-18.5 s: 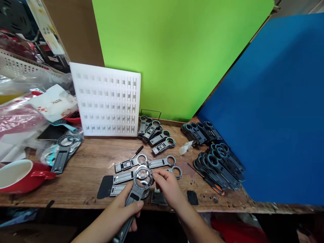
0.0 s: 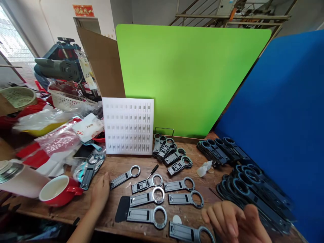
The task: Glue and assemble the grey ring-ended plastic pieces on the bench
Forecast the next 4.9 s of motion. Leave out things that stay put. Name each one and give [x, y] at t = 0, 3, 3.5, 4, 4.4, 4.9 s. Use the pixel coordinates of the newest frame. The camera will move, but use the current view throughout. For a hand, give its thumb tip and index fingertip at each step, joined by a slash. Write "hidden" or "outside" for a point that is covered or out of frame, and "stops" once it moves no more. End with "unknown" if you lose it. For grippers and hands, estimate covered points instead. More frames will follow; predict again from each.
black curved plastic strip: hidden hidden [230, 116] [200, 140] [155, 176] [142, 163]
right hand: [248, 203]/[235, 235] [222, 111]/[221, 112] [232, 112]/[232, 113] [194, 148]/[189, 146] [160, 184]/[154, 176] [146, 164]/[147, 162]

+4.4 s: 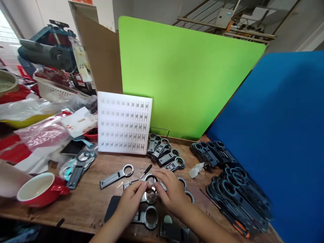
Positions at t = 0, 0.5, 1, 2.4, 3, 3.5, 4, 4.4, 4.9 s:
black curved plastic strip: [150, 176] [137, 163] [121, 162] [117, 169] stops
left hand: [148, 182]/[152, 189] [118, 178]/[119, 175] [111, 178]/[114, 174] [110, 180]/[116, 176] [110, 180]/[116, 176] [110, 180]/[116, 176] [110, 179]/[116, 175] [110, 179]/[115, 176] [110, 178]/[114, 177]
right hand: [155, 185]/[150, 176] [141, 163]/[142, 162] [123, 160]/[126, 161] [120, 165]/[120, 168] stops

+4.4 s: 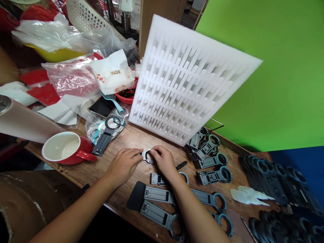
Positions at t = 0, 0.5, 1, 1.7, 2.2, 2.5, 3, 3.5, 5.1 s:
grey ring-ended plastic piece: [139, 155] [139, 156] [138, 156] [139, 155] [138, 156] [139, 155] [139, 155] [139, 155] outside
black curved plastic strip: [148, 153] [147, 153] [148, 152] [148, 152] [149, 150] [149, 150] [152, 150] [153, 151] [215, 239]
left hand: [139, 161]/[143, 159] [139, 161]/[142, 160] [135, 162]/[147, 158] [135, 162]/[147, 158] [135, 162]/[148, 158] [135, 162]/[148, 158] [136, 161]/[147, 158] [137, 161]/[147, 157] [210, 237]/[196, 229]
right hand: [152, 150]/[150, 151] [151, 150]/[150, 152] [151, 150]/[150, 152] [149, 148]/[154, 150] [158, 152]/[151, 148] [160, 155]/[152, 150] [163, 166]/[156, 158] [164, 166]/[158, 158] [217, 226]/[210, 242]

